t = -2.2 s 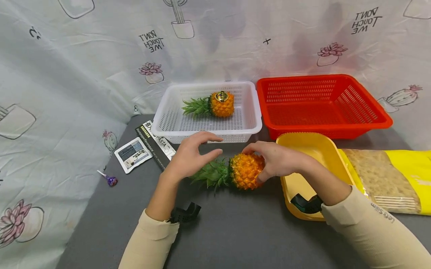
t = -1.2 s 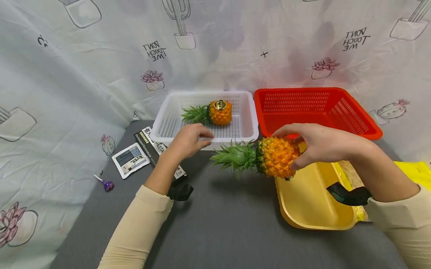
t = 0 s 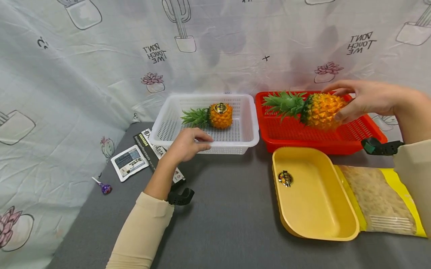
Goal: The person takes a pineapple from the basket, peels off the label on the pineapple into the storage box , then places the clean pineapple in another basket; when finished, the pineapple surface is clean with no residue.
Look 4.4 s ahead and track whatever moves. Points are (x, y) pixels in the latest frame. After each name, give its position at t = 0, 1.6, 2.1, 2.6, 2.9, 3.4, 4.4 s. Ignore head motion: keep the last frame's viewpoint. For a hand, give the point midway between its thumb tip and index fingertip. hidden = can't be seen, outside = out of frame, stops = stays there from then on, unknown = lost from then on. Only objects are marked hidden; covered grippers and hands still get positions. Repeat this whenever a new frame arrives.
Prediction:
small orange pineapple with green crown: (315, 110) (304, 119) (307, 118) stops
right hand: (327, 104) (318, 114) unknown

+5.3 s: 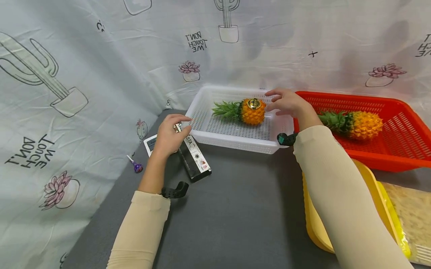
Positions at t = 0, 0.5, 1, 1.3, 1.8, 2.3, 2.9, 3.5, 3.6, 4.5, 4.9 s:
small orange pineapple with green crown: (246, 111) (246, 111) (246, 111) (246, 111) (244, 113) (244, 115) (243, 116) (243, 108) (244, 107) (252, 100) (261, 104)
round black and gold label: (254, 103) (254, 103) (254, 103) (254, 103) (254, 103) (253, 107) (251, 107) (253, 99) (254, 97) (266, 90) (276, 94)
right hand: (264, 101) (258, 102) (255, 106) (255, 106) (254, 107) (254, 109) (253, 111) (255, 104) (256, 102) (268, 96) (278, 102)

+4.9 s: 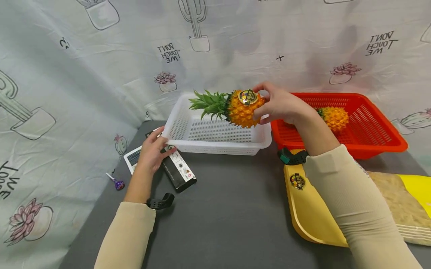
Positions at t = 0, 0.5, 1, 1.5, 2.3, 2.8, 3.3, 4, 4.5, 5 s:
small orange pineapple with green crown: (235, 108) (240, 124) (240, 145) (237, 165) (239, 180) (240, 182) stops
round black and gold label: (248, 97) (255, 115) (255, 137) (250, 157) (250, 172) (252, 175) stops
left hand: (163, 132) (163, 132) (163, 132) (163, 132) (164, 132) (163, 132) (161, 132) (160, 125) (188, 134) (214, 151)
right hand: (250, 104) (258, 121) (258, 144) (253, 163) (254, 178) (255, 180) stops

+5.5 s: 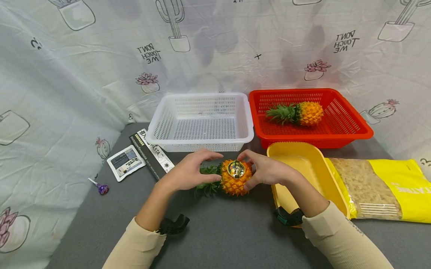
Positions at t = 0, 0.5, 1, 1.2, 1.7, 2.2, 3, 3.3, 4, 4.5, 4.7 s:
right hand: (239, 174) (239, 175) (238, 174) (238, 164) (235, 166) (236, 166) (236, 163) (236, 162) (237, 160) (240, 159) (243, 158)

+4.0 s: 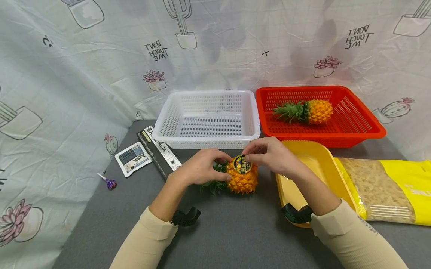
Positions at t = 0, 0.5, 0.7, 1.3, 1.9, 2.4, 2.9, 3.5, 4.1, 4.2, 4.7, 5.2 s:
round black and gold label: (242, 164) (245, 162) (247, 161) (254, 161) (265, 164) (281, 165) (299, 169) (306, 173) stops
right hand: (243, 159) (246, 157) (249, 156) (257, 156) (268, 159) (284, 161) (301, 163) (306, 169) (305, 169) (304, 170) (303, 164) (287, 152)

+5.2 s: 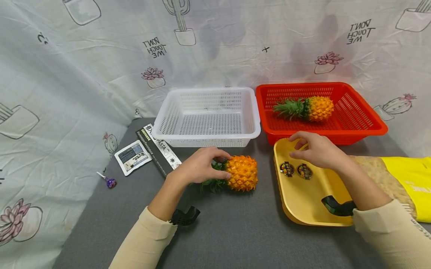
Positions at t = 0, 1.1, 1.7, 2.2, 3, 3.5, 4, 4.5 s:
left hand: (229, 169) (229, 168) (229, 168) (229, 168) (229, 168) (229, 168) (229, 168) (220, 156)
right hand: (288, 149) (255, 156) (242, 168) (239, 169) (239, 172) (238, 171) (238, 172) (242, 171)

